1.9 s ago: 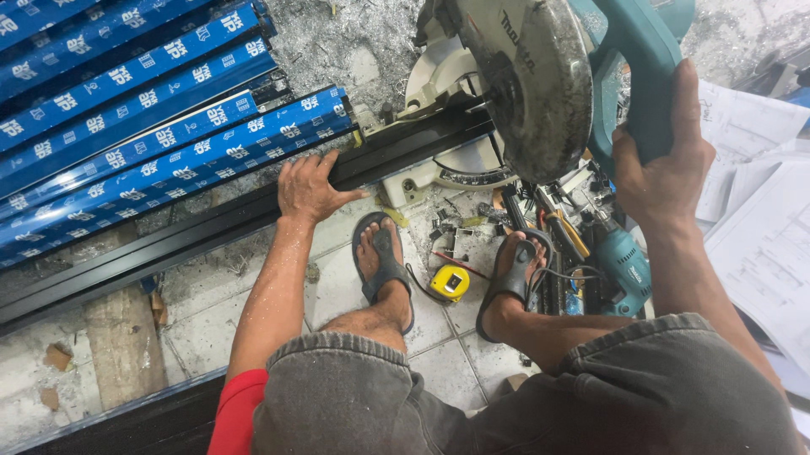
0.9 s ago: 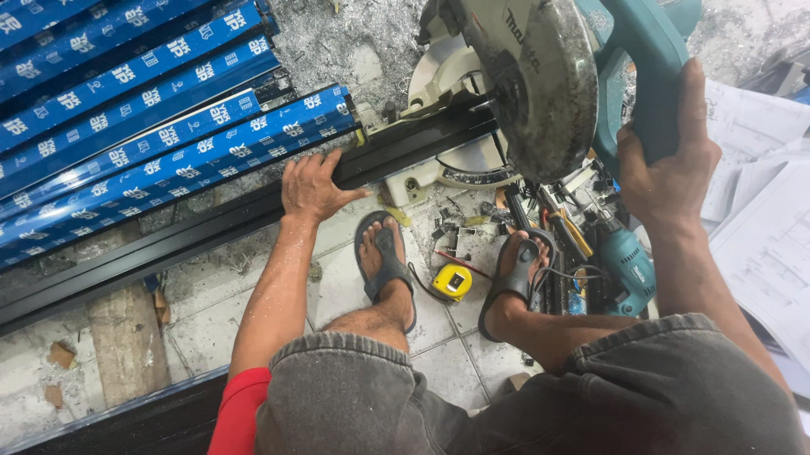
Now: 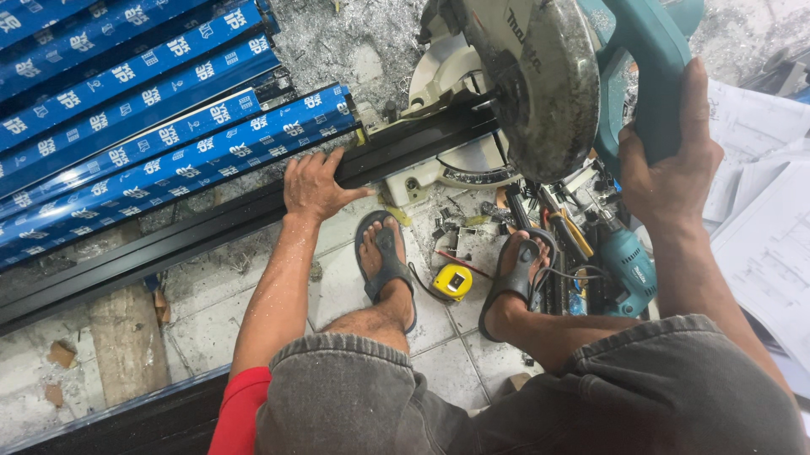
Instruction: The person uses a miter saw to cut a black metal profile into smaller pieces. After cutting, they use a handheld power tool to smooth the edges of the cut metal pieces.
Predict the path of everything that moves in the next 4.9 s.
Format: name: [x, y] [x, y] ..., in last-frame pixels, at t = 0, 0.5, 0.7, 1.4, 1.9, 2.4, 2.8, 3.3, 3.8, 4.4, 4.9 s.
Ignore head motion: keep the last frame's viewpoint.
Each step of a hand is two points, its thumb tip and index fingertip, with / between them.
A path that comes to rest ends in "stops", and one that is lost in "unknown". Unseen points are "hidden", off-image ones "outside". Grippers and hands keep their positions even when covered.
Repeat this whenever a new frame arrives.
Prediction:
long black metal profile: [246, 215] [246, 214] [247, 214] [249, 213] [252, 211] [253, 211] [253, 211] [255, 210] [256, 210] stops
left hand: [371, 194]/[340, 151] [374, 194]/[342, 150] [375, 193]/[344, 149] [379, 192]/[346, 147] [383, 189]/[350, 146] [383, 189]/[352, 144] [383, 189]/[352, 145] [386, 189]/[354, 145] [389, 187]/[357, 144] [393, 185]/[359, 140] [393, 183]/[361, 139]

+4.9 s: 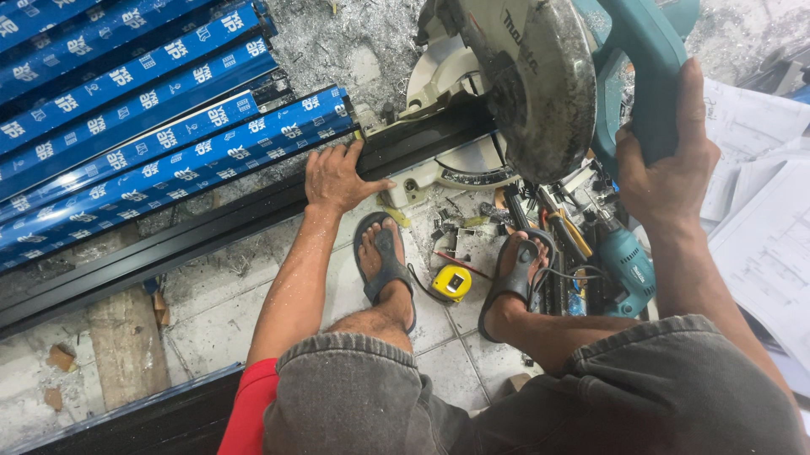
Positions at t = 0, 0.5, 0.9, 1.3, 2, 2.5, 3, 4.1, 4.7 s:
long black metal profile: [259, 210] [259, 210] [260, 212] [245, 218] [221, 234] [205, 248] [208, 241] [232, 224] [239, 217]
Makita miter saw with teal handle: [551, 82] [551, 82] [550, 81] [550, 81] [553, 61] [556, 44] [553, 73] stops
left hand: [391, 185]/[359, 141] [393, 185]/[360, 141] [391, 186]/[358, 141] [375, 194]/[342, 149] [345, 215]/[311, 174] [328, 229]/[294, 191] [323, 226]/[291, 190] [402, 201]/[379, 148] [442, 189]/[418, 128]
right hand: [631, 131]/[698, 63] [630, 132]/[698, 63] [631, 132]/[697, 62] [633, 132]/[699, 63] [640, 106]/outside [681, 59]/outside unknown

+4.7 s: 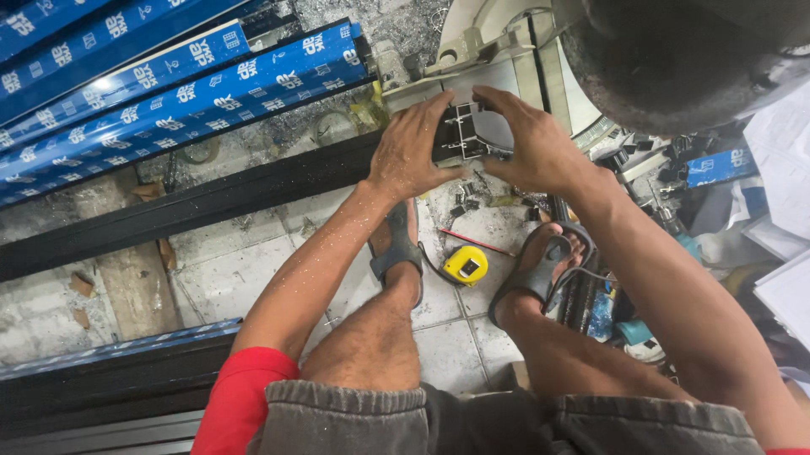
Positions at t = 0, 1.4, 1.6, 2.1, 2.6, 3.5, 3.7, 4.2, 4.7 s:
long black metal profile: [228, 193] [267, 185] stops
left hand: [474, 173]/[454, 92] [467, 158]/[456, 91] stops
right hand: [491, 162]/[477, 91] [490, 197]/[510, 130] [496, 195]/[516, 130] [505, 194]/[526, 129] [502, 194]/[521, 130] [503, 195]/[522, 128] [503, 195]/[522, 129] [502, 195]/[522, 129] [499, 185]/[511, 129]

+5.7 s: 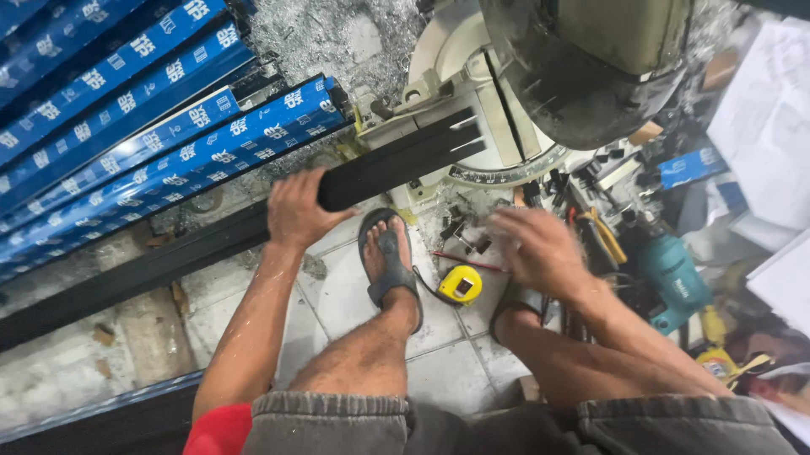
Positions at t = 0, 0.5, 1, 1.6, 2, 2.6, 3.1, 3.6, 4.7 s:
long black metal profile: [228, 235] [261, 214] [262, 216] [266, 212] stops
Makita miter saw with teal handle: [585, 53] [579, 10] [565, 36] [559, 80] stops
left hand: [360, 214]/[327, 168] [405, 182]/[356, 127] [401, 183]/[355, 133] [406, 179]/[358, 130] stops
right hand: [504, 236]/[489, 223] outside [750, 41]/outside [685, 151]/outside [685, 149]/outside [686, 149]/[809, 45] [684, 152]/[807, 47] [682, 151]/[809, 48] [680, 151]/[804, 53]

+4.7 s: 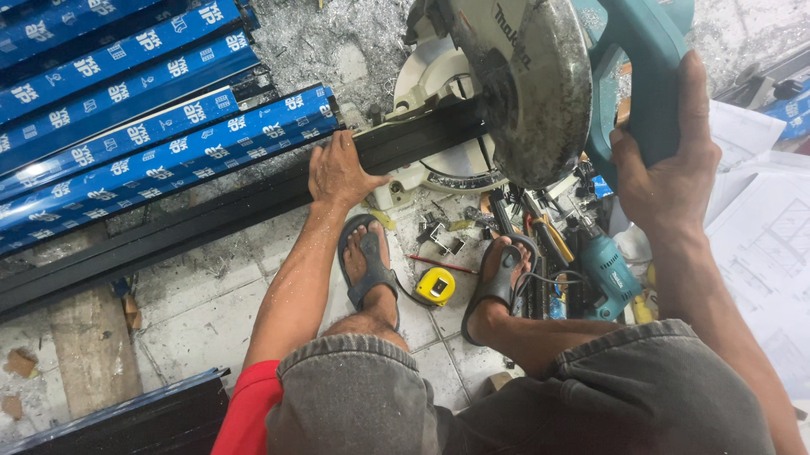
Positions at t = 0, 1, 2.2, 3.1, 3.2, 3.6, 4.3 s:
right hand: [624, 132]/[696, 57] [620, 140]/[684, 70] [613, 144]/[681, 78] stops

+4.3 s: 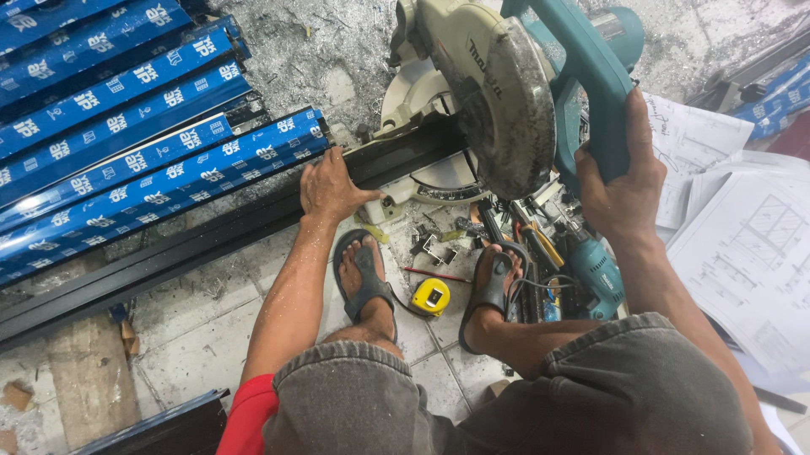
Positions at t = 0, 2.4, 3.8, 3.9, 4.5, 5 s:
long black metal profile: [248, 224] [194, 264] [227, 240] [227, 240] [223, 241] [238, 229]
left hand: [384, 194]/[339, 151] [319, 241]/[281, 210] [417, 200]/[396, 150] stops

